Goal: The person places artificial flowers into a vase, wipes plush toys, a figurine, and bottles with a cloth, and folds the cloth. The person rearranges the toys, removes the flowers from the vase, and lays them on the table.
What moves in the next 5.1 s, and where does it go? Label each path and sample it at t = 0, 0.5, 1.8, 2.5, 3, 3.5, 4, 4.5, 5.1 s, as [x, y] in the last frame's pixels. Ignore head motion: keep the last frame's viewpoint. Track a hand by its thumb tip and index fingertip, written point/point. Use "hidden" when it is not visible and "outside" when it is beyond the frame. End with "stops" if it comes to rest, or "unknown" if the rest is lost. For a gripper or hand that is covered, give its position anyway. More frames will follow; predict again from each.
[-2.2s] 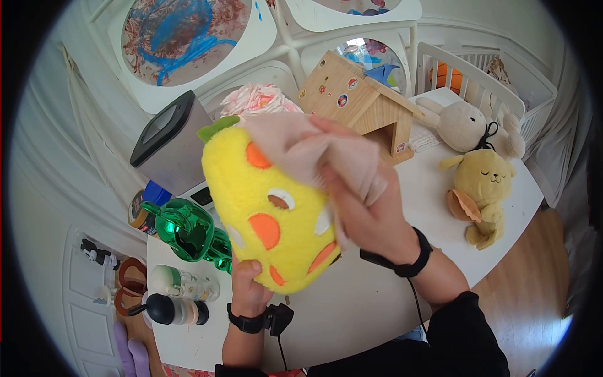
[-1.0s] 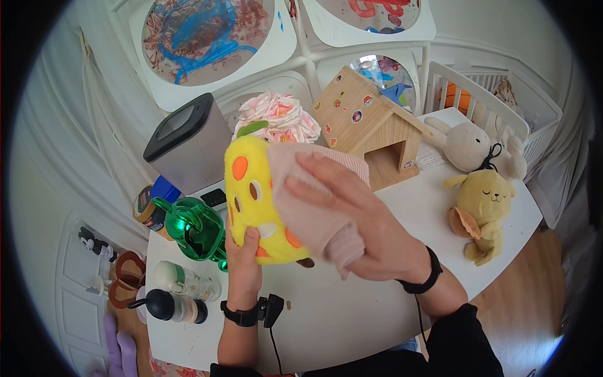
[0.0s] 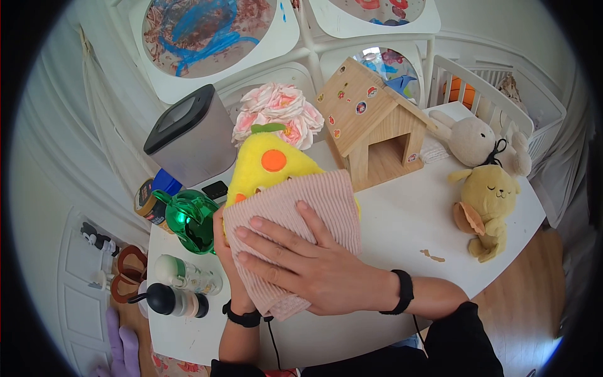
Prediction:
bright yellow plush with orange spots and green stem: [281, 193] [303, 228] [299, 234] [254, 187] [245, 211] [255, 191] [270, 214] [285, 242] [305, 294]
pink ribbed cloth: [292, 236] [326, 186] [330, 184] [265, 247] [337, 156] [343, 168] [287, 252] [286, 249] [280, 249]
left hand: [251, 219]/[237, 203] [298, 240]/[270, 214] [299, 247]/[266, 218] [208, 247]/[186, 230] [191, 273]/[171, 245] [238, 258]/[203, 202] [265, 233]/[254, 208] [269, 232]/[258, 209] [253, 257]/[265, 219]
right hand: [296, 287]/[247, 256] [318, 231]/[300, 163] [321, 226]/[299, 178] [279, 287]/[231, 272] [341, 170]/[330, 153] [326, 219]/[332, 148] [311, 313]/[251, 281] [326, 307]/[266, 272] [314, 311]/[264, 271]

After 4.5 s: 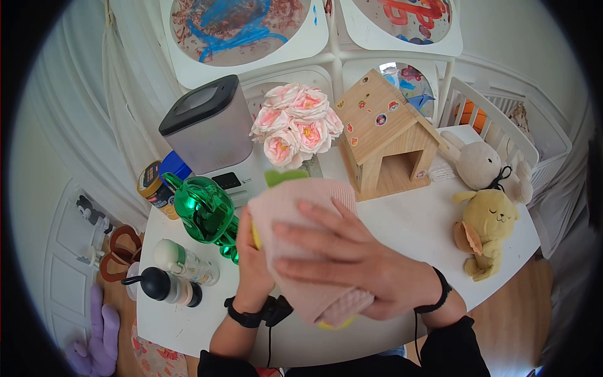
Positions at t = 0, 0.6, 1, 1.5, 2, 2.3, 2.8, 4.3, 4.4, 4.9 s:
bright yellow plush with orange spots and green stem: [300, 240] [311, 293] [298, 288] [312, 261] [320, 247] [325, 235] [313, 208] [317, 222] [330, 231] [331, 231]
pink ribbed cloth: [306, 247] [304, 245] [328, 219] [342, 187] [346, 188] [320, 225] [298, 263] [417, 153] [416, 145] [340, 225]
left hand: [286, 228]/[275, 205] [265, 252]/[278, 215] [259, 242]/[283, 214] [255, 214]/[265, 197] [280, 240]/[293, 214] [278, 221]/[295, 203] [282, 218]/[300, 204] [295, 274]/[295, 231] [313, 286]/[306, 238] [330, 276]/[322, 236]
right hand: [336, 307]/[287, 267] [330, 309]/[288, 265] [321, 236]/[292, 229] [334, 202]/[314, 198] [346, 227]/[332, 187] [325, 281]/[284, 245] [293, 309]/[265, 285] [406, 184]/[409, 145] [411, 178]/[405, 146] [332, 277]/[324, 219]

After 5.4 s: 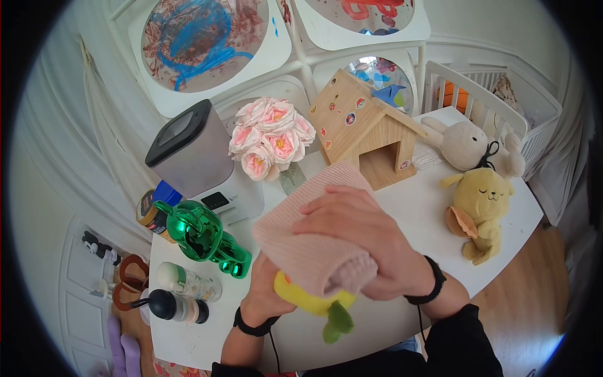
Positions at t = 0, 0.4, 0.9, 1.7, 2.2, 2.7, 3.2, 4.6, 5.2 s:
bright yellow plush with orange spots and green stem: [316, 269] [299, 240] [276, 225] [288, 246] [235, 211] [244, 206] [316, 243] [287, 234] [300, 242]
pink ribbed cloth: [316, 231] [339, 162] [328, 181] [303, 206] [258, 262] [259, 268] [340, 181] [334, 192] [311, 202]
left hand: [314, 282]/[299, 243] [283, 271]/[270, 231] [266, 253]/[262, 219] [304, 254]/[317, 233] [292, 264]/[303, 235] [296, 263]/[308, 234] [286, 240]/[316, 228] [298, 253]/[268, 222] [317, 266]/[280, 227]
right hand: [328, 282]/[303, 230] [347, 171]/[330, 171] [329, 206]/[317, 160] [302, 274]/[289, 194] [276, 327]/[232, 294] [276, 310]/[234, 297] [345, 220]/[324, 174] [330, 226]/[309, 178] [311, 241]/[280, 198]

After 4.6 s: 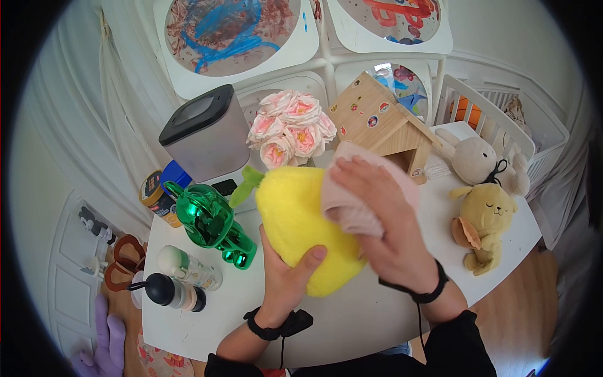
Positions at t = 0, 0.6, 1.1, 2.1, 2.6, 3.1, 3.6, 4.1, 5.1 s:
bright yellow plush with orange spots and green stem: [309, 226] [319, 236] [313, 233] [318, 198] [340, 219] [321, 197] [304, 197] [284, 193] [331, 233]
pink ribbed cloth: [366, 188] [342, 196] [352, 188] [308, 245] [376, 145] [380, 180] [387, 167] [318, 222] [327, 239]
left hand: [320, 246]/[288, 213] [334, 261]/[300, 220] [279, 230]/[283, 209] [279, 242]/[294, 216] [320, 259]/[310, 214] [344, 283]/[275, 211] [265, 247]/[290, 214] [283, 233]/[267, 201] [332, 272]/[308, 225]
right hand: [356, 222]/[344, 172] [335, 236]/[315, 188] [341, 210]/[332, 172] [311, 297]/[262, 279] [373, 174]/[374, 138] [338, 203]/[345, 158] [365, 179]/[360, 153] [313, 279]/[306, 272] [312, 270]/[301, 234]

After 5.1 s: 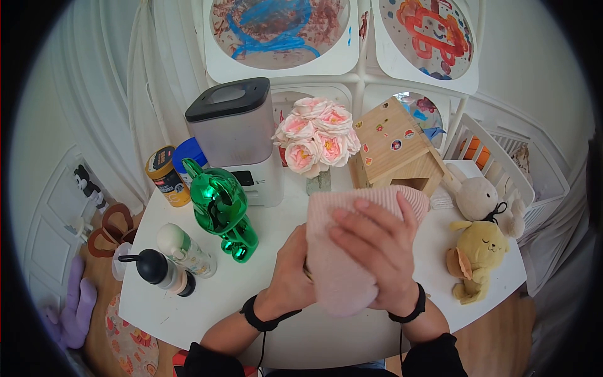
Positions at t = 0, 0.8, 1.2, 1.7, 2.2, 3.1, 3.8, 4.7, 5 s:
bright yellow plush with orange spots and green stem: [349, 240] [305, 215] [317, 205] [343, 248] [307, 194] [346, 266] [300, 231] [317, 280] [312, 219]
pink ribbed cloth: [356, 243] [352, 235] [318, 278] [422, 193] [317, 266] [342, 227] [335, 213] [341, 254] [309, 284]
left hand: [341, 278]/[330, 229] [278, 248]/[285, 217] [265, 230]/[309, 213] [311, 242]/[347, 230] [307, 249]/[328, 247] [323, 241]/[332, 220] [273, 230]/[272, 205] [333, 289]/[329, 234] [290, 228]/[306, 213]
right hand: [335, 271]/[334, 235] [331, 276]/[333, 224] [315, 308]/[287, 292] [398, 220]/[416, 174] [310, 317]/[282, 294] [349, 255]/[350, 203] [351, 235]/[356, 190] [332, 284]/[321, 235] [315, 320]/[274, 297]

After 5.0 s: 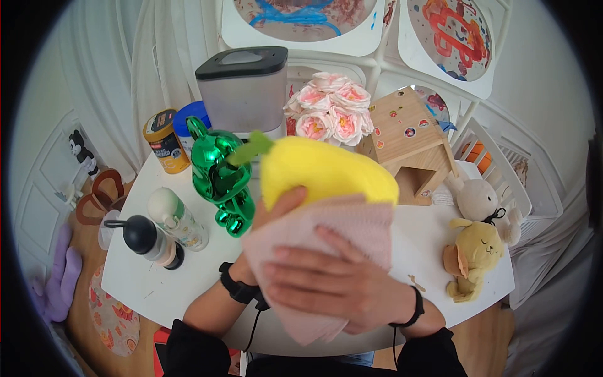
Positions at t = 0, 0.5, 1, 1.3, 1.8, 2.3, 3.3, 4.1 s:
bright yellow plush with orange spots and green stem: [325, 193] [318, 216] [311, 195] [289, 184] [341, 203] [414, 206] [412, 196] [412, 196]
pink ribbed cloth: [320, 264] [375, 194] [331, 226] [343, 276] [399, 256] [459, 239] [475, 209] [482, 293]
pale yellow dog plush: [476, 255] [476, 255] [476, 255] [476, 255] [476, 255] [476, 255] [476, 255] [447, 284]
left hand: [302, 201]/[317, 187] [310, 218]/[314, 193] [303, 206]/[310, 185] [250, 175]/[272, 160] [336, 235]/[303, 184] [394, 238]/[390, 192] [390, 220]/[375, 186] [361, 303]/[369, 279]
right hand: [322, 305]/[282, 276] [352, 231]/[357, 192] [317, 284]/[299, 240] [328, 302]/[318, 278] [339, 279]/[382, 209] [444, 243]/[445, 204] [453, 209]/[460, 194] [474, 289]/[479, 269]

